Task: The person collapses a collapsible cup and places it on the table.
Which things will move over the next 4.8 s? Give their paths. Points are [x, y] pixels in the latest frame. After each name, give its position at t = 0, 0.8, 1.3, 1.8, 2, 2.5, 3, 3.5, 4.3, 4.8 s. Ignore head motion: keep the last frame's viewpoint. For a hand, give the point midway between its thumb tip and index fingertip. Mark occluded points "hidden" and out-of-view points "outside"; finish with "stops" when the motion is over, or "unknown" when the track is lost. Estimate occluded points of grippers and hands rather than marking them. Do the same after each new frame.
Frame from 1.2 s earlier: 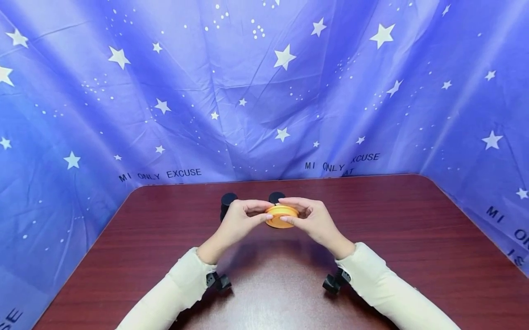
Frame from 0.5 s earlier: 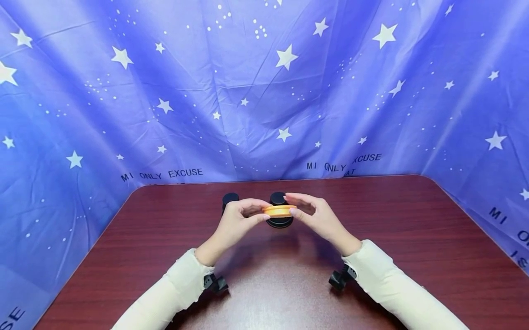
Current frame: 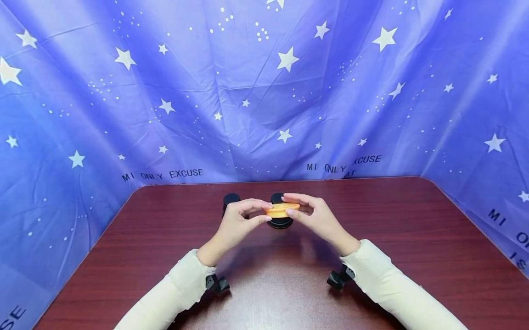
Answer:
orange collapsible cup: [282, 210] [281, 208] [280, 209] [283, 210] [291, 209] [316, 207] [331, 214] stops
black collapsible cup: [280, 211] [280, 211] [280, 211] [280, 211] [280, 211] [280, 211] [280, 211] [280, 211] [277, 210] [269, 209]
left hand: [275, 214] [276, 204] [279, 210] [281, 210] [278, 206] [278, 202] [279, 199] [283, 196] [284, 201] [276, 205]
right hand: [289, 204] [289, 205] [288, 207] [289, 211] [297, 210] [321, 207] [335, 213] [339, 216] [336, 205] [307, 209]

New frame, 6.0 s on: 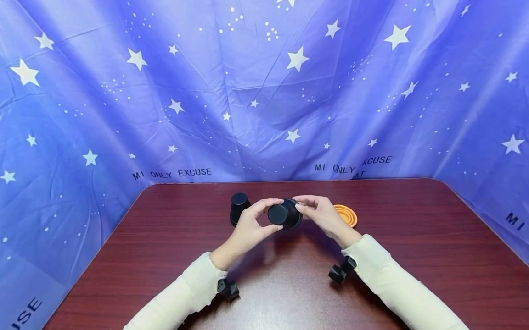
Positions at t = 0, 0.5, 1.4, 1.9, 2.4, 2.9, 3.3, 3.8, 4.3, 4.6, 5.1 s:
black collapsible cup: [284, 214] [288, 209] [283, 224] [285, 224] [287, 221] [293, 216] [292, 215] [288, 215] [290, 221] [291, 220] [292, 214]
left hand: [286, 215] [286, 211] [285, 214] [285, 215] [284, 211] [286, 203] [285, 203] [285, 200] [289, 204] [290, 204] [286, 200]

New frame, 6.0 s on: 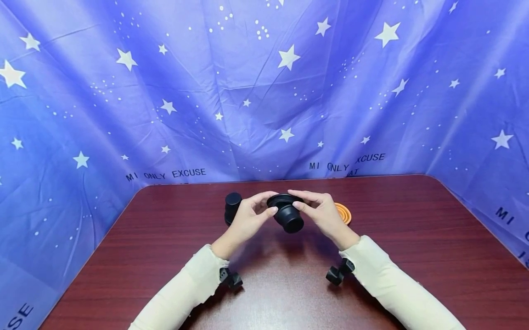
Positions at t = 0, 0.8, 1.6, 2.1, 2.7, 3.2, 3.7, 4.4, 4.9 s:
right hand: [294, 198] [287, 206] [294, 197] [293, 199] [287, 207] [290, 204] stops

